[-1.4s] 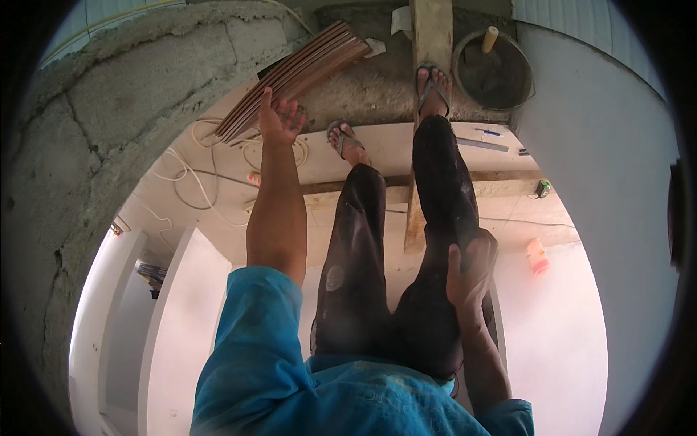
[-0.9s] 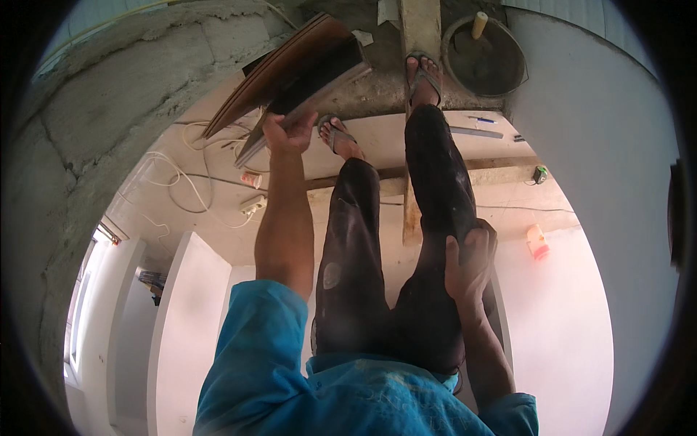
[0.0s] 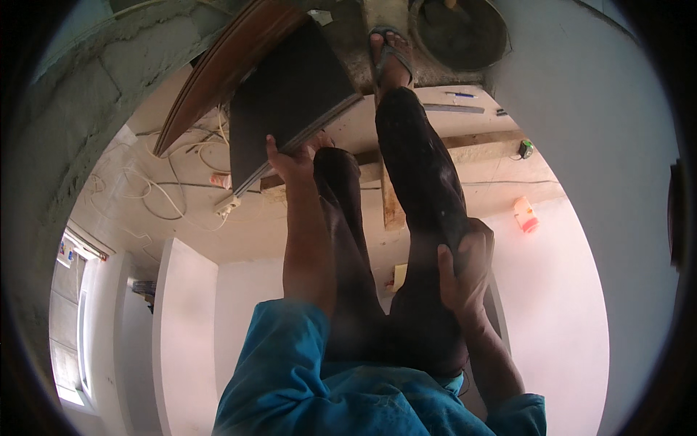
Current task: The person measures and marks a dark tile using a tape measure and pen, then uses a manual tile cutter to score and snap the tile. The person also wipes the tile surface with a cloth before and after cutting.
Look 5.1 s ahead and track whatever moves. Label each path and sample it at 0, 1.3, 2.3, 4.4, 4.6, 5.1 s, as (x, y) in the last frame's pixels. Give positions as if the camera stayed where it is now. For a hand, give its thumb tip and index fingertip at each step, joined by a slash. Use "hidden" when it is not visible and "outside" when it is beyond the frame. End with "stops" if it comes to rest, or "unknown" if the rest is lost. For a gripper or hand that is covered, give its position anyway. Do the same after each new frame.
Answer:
stack of dark tiles: (289, 100) (252, 64) (245, 60) (249, 103) stops
blue pen: (461, 94) (461, 94) (461, 94) (467, 139) (432, 173) (270, 277)
green and black tape measure: (526, 148) (526, 148) (526, 148) (499, 155) (471, 205) (287, 308)
left hand: (267, 137)/(274, 129) (244, 97)/(256, 86) (184, 110)/(203, 110) (464, 145)/(459, 135) (437, 181)/(429, 170) (288, 280)/(299, 256)
right hand: (445, 248)/(464, 246) (430, 249)/(444, 253) (393, 253)/(395, 252) (494, 153)/(506, 145) (455, 197)/(466, 179) (310, 268)/(299, 247)

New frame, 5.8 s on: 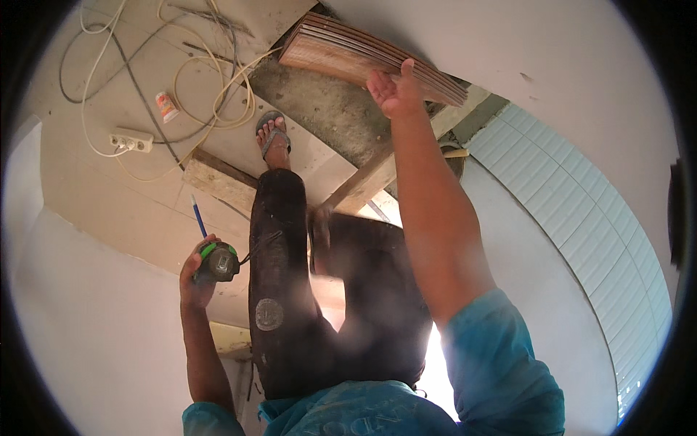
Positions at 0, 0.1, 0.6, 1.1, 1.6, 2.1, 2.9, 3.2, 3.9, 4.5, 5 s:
stack of dark tiles: (365, 65) (367, 63) (359, 59) (348, 107) (348, 103) (341, 87) (337, 155) (243, 168) hidden hidden hidden
blue pen: (199, 219) (202, 225) (210, 247) (213, 271) (210, 293) (198, 331) (118, 410) hidden hidden hidden hidden
green and black tape measure: (218, 262) (223, 270) (243, 291) (243, 310) (237, 326) (225, 359) (141, 424) hidden hidden hidden hidden
left hand: (195, 255)/(214, 237) (199, 263)/(219, 243) (213, 289)/(230, 263) (220, 310)/(232, 285) (214, 327)/(226, 303) (206, 366)/(213, 341) (128, 427)/(129, 411) unknown
right hand: (410, 60)/(396, 71) (411, 59)/(398, 69) (406, 62)/(395, 73) (386, 116)/(368, 121) (376, 116)/(366, 115) (368, 115)/(363, 116) (378, 396)/(345, 348) unknown

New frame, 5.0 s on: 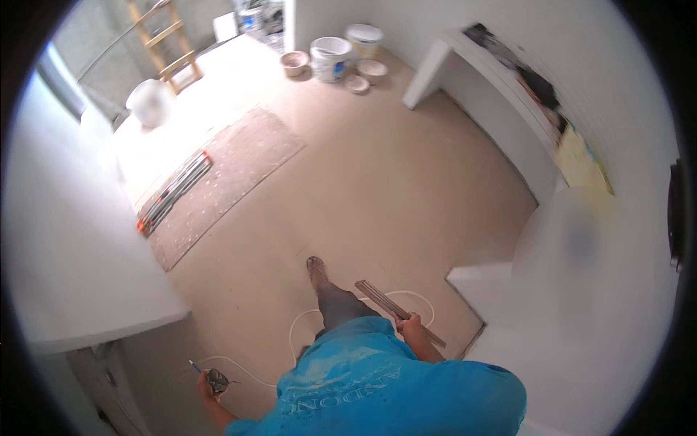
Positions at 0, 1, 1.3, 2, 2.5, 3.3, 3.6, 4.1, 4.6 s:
stack of dark tiles: (396, 312) (251, 96) (226, 94) (206, 115) (206, 122) (205, 120) (204, 118) (207, 119) (207, 125)
blue pen: (195, 366) (162, 171) (202, 151) (218, 160) (221, 173) (215, 159) (213, 147) (218, 147) (231, 158)
green and black tape measure: (217, 381) (177, 170) (219, 139) (225, 147) (225, 161) (222, 144) (220, 133) (225, 132) (236, 141)
left hand: (205, 368)/(211, 368) (170, 167)/(174, 174) (210, 139)/(213, 150) (223, 145)/(226, 155) (224, 158)/(227, 166) (218, 145)/(223, 153) (215, 134)/(221, 141) (220, 134)/(226, 140) (232, 145)/(237, 150)
right hand: (409, 309)/(404, 309) (254, 89)/(260, 94) (226, 90)/(232, 93) (207, 109)/(211, 110) (206, 112)/(212, 113) stops

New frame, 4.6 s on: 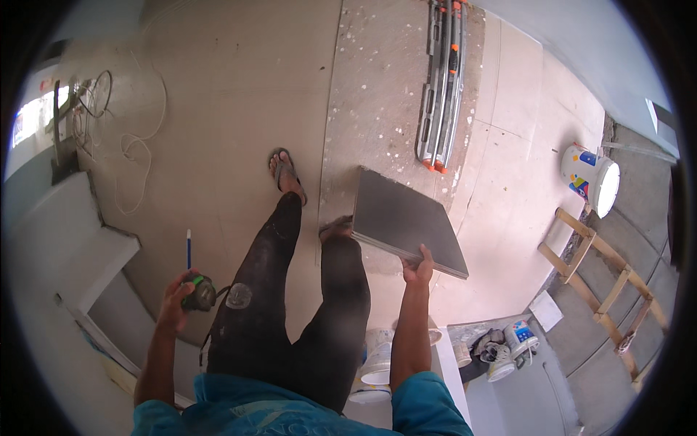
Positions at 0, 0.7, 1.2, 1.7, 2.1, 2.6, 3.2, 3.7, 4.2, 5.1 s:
stack of dark tiles: (405, 221) (277, 152) (234, 32) outside outside (235, 4) (252, 58) (261, 74) (263, 76) (281, 51)
blue pen: (188, 251) (125, 223) (111, 225) (109, 205) (106, 190) (98, 184) (118, 172) (143, 161) (146, 157) (185, 101)
green and black tape measure: (198, 293) (143, 261) (129, 262) (121, 244) (115, 228) (108, 219) (120, 202) (142, 188) (144, 185) (187, 136)
left hand: (189, 285)/(197, 272) (121, 248)/(135, 241) (103, 242)/(122, 241) (97, 219)/(116, 219) (93, 202)/(112, 205) (86, 196)/(104, 199) (107, 183)/(122, 186) (130, 169)/(145, 175) (134, 165)/(147, 172) (180, 118)/(189, 115)
right hand: (421, 244)/(420, 240) (285, 164)/(298, 165) (223, 19)/(234, 25) outside outside outside/(229, 5) (241, 66)/(248, 72) (254, 80)/(260, 89) (257, 82)/(265, 92) (188, 134)/(193, 103)

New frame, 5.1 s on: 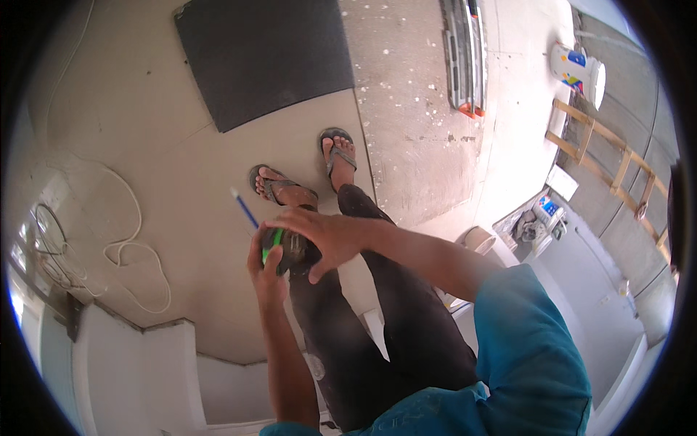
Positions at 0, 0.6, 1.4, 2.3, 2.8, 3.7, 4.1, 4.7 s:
blue pen: (246, 210) (391, 89) hidden hidden hidden hidden hidden hidden
green and black tape measure: (283, 247) (425, 89) (428, 90) (428, 90) hidden hidden hidden hidden
pinkish cloth: (641, 209) (641, 209) (641, 209) (641, 209) (641, 209) (641, 216) (651, 207) (654, 181)
left hand: (278, 247)/(271, 224) (392, 114)/(393, 108) (425, 238)/(405, 225) (588, 312)/(589, 301) (613, 261)/(613, 257) (640, 225)/(644, 227) (650, 222)/(650, 219) (653, 195)/(652, 193)
right hand: (309, 257)/(277, 211) (424, 97)/(444, 88) (467, 211)/(462, 202) (543, 318)/(534, 306) (566, 298)/(558, 292) (602, 240)/(601, 238) (603, 236)/(601, 233) (605, 231)/(602, 229)

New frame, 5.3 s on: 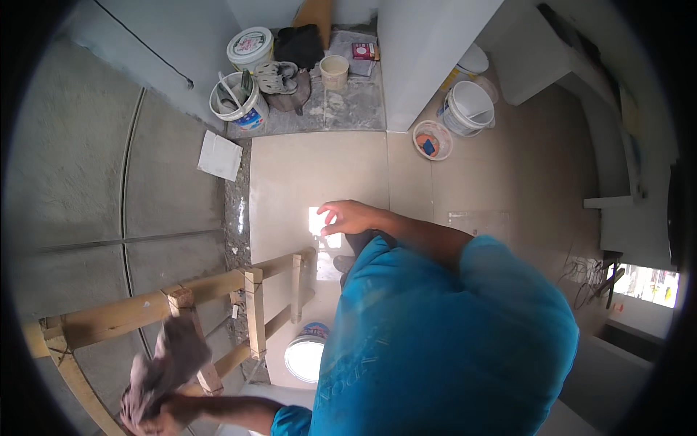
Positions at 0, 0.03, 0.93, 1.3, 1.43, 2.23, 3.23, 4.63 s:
pinkish cloth: (163, 368) (165, 353) (325, 58) (324, 19) (333, 9) outside (252, 29) (237, 44)
left hand: (138, 390)/(134, 367) (141, 378)/(137, 353) (301, 24)/(307, 26) outside outside outside (247, 4)/(244, 2) (95, 76)/(82, 75)
right hand: (328, 231)/(323, 214) (319, 233)/(313, 214) (343, 30)/(346, 31) outside/(331, 2) outside outside outside (222, 21)/(223, 23)

